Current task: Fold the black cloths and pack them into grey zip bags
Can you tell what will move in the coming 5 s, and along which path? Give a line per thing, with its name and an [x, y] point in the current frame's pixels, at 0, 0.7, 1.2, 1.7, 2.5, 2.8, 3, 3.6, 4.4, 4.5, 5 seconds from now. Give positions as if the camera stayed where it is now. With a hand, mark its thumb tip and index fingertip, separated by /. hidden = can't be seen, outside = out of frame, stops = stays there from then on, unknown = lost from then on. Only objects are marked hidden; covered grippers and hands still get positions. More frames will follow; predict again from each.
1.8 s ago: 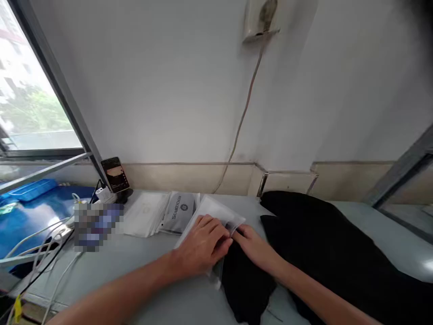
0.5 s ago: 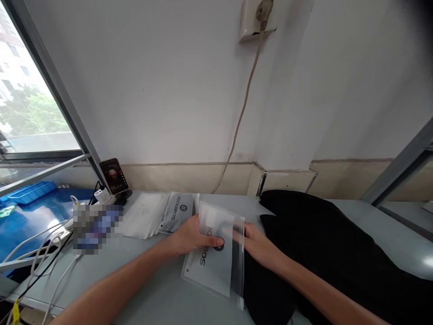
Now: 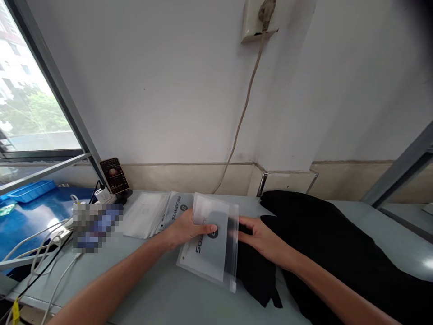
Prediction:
grey zip bag: [210, 241] [202, 215] [210, 226] [215, 230] [222, 242] [218, 259] [222, 232] [219, 234] [209, 227] [213, 233] [223, 241]
black cloth: [252, 264] [228, 217] [234, 213] [236, 218] [235, 235] [228, 262] [229, 235] [225, 235] [212, 230] [213, 235] [225, 243]
left hand: [219, 227]/[216, 221] [203, 203]/[198, 204] [211, 211]/[207, 211] [213, 211]/[217, 214] [206, 205]/[214, 213] [207, 205]/[218, 211] [216, 213]/[221, 218] [217, 216]/[217, 216] [210, 209]/[208, 209] [216, 215]/[214, 214] [223, 227]/[224, 223]
right hand: [228, 233]/[217, 225] [233, 217]/[232, 213] [240, 210]/[242, 209] [237, 210]/[228, 210] [230, 225]/[225, 214] [226, 257]/[219, 236] [228, 221]/[226, 219] [230, 215]/[226, 217] [227, 227]/[219, 227] [226, 228]/[222, 232] [231, 220]/[222, 220]

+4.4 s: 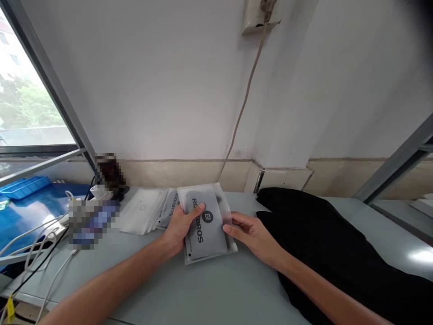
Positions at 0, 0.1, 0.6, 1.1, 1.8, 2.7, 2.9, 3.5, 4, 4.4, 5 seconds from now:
grey zip bag: [206, 223] [210, 229] [220, 236] [219, 240] [222, 216] [233, 277] [231, 278] [228, 284] [209, 242] [202, 211] [223, 220]
black cloth: [209, 226] [210, 231] [222, 238] [219, 242] [222, 217] [233, 277] [231, 278] [227, 286] [208, 242] [202, 211] [223, 222]
left hand: [207, 205]/[205, 205] [213, 211]/[211, 210] [220, 223]/[221, 219] [216, 218]/[215, 216] [218, 229]/[225, 219] [220, 228]/[213, 234] [221, 230]/[212, 240] [226, 235]/[213, 243] [195, 194]/[190, 204] [178, 184]/[179, 193] [213, 218]/[210, 199]
right hand: [224, 223]/[216, 223] [223, 224]/[218, 227] [228, 216]/[219, 216] [232, 212]/[220, 213] [238, 204]/[228, 208] [222, 223]/[232, 240] [221, 231]/[227, 244] [219, 230]/[228, 242] [226, 218]/[236, 230] [236, 202]/[241, 215] [231, 210]/[223, 210]

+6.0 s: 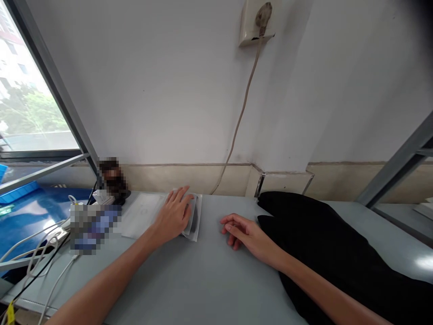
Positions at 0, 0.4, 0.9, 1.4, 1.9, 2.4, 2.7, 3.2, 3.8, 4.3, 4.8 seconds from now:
grey zip bag: [187, 215] [185, 215] [174, 208] stops
black cloth: hidden hidden hidden hidden [318, 219] [324, 217] [323, 217] [288, 249] [274, 257] [267, 261] [263, 266]
left hand: [188, 206]/[194, 197] [183, 208]/[189, 193] [188, 208]/[190, 195] [189, 211]/[190, 196] [190, 211]/[190, 199] [190, 211]/[190, 198] [191, 210]/[192, 197] [223, 251]/[223, 215] [200, 210]/[199, 194] [216, 237]/[217, 223] [226, 258]/[230, 238]
right hand: [225, 223]/[221, 226] [224, 224]/[221, 228] [224, 225]/[221, 228] [229, 221]/[223, 222] [280, 197]/[281, 198] [272, 202]/[269, 196] [271, 198]/[265, 195] [246, 214]/[234, 207] [248, 217]/[253, 223] [241, 212]/[240, 212] [246, 230]/[245, 231]

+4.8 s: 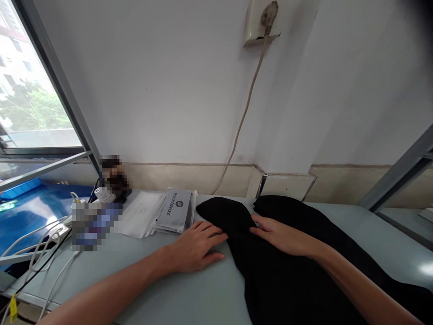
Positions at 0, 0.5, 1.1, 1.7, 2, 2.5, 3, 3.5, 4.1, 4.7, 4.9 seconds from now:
black cloth: [264, 266] [228, 261] [226, 260] [237, 255] [239, 262] [233, 269] [233, 272] [227, 268] [237, 266] [236, 251] [235, 250]
left hand: [226, 258]/[230, 238] [223, 241]/[216, 203] [212, 245]/[218, 209] [206, 223]/[212, 209] [220, 247]/[229, 240] [211, 226]/[215, 223] [220, 250]/[234, 241] [217, 233]/[212, 219] [223, 251]/[221, 233] [207, 223]/[206, 214] [205, 219]/[199, 215]
right hand: [247, 230]/[246, 231] [239, 233]/[227, 220] [247, 218]/[260, 227] [257, 204]/[253, 204] [247, 211]/[244, 206] [247, 217]/[240, 215] [240, 221]/[236, 223] [236, 234]/[234, 225] [240, 226]/[239, 222] [248, 253]/[241, 210] [248, 249]/[239, 214]

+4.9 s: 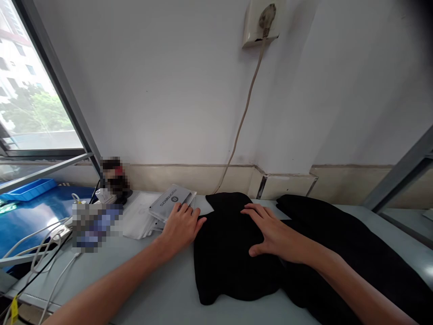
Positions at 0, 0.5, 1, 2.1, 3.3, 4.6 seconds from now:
black cloth: [235, 252] [235, 254] [240, 259] [235, 268] [236, 273] [243, 274]
left hand: [205, 220]/[199, 217] [223, 272]/[222, 248] [226, 282]/[218, 256] [208, 238]/[209, 235] [217, 223]/[221, 216] [229, 245]/[229, 251]
right hand: [249, 251]/[240, 216] [267, 297]/[250, 254] [260, 273]/[269, 268] [251, 217]/[260, 217] [253, 221]/[255, 222] [251, 235]/[249, 245]

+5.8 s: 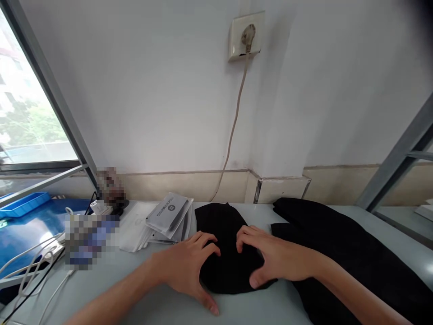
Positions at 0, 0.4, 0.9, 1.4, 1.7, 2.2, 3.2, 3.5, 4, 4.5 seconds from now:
black cloth: [228, 248] [223, 229] [219, 236] [223, 237] [226, 239] [224, 241] [226, 248] [227, 249] stops
left hand: [218, 316]/[224, 260] [210, 248]/[215, 245] [207, 221]/[205, 231] [205, 218]/[206, 229] [210, 228]/[207, 233] unknown
right hand: [252, 281]/[243, 256] [248, 254]/[244, 256] [238, 235]/[237, 238] [239, 234]/[236, 234] [237, 220]/[240, 232] [236, 226]/[241, 233] [232, 228]/[235, 230] [234, 225]/[235, 227] [236, 226]/[236, 223] [234, 233]/[230, 233]

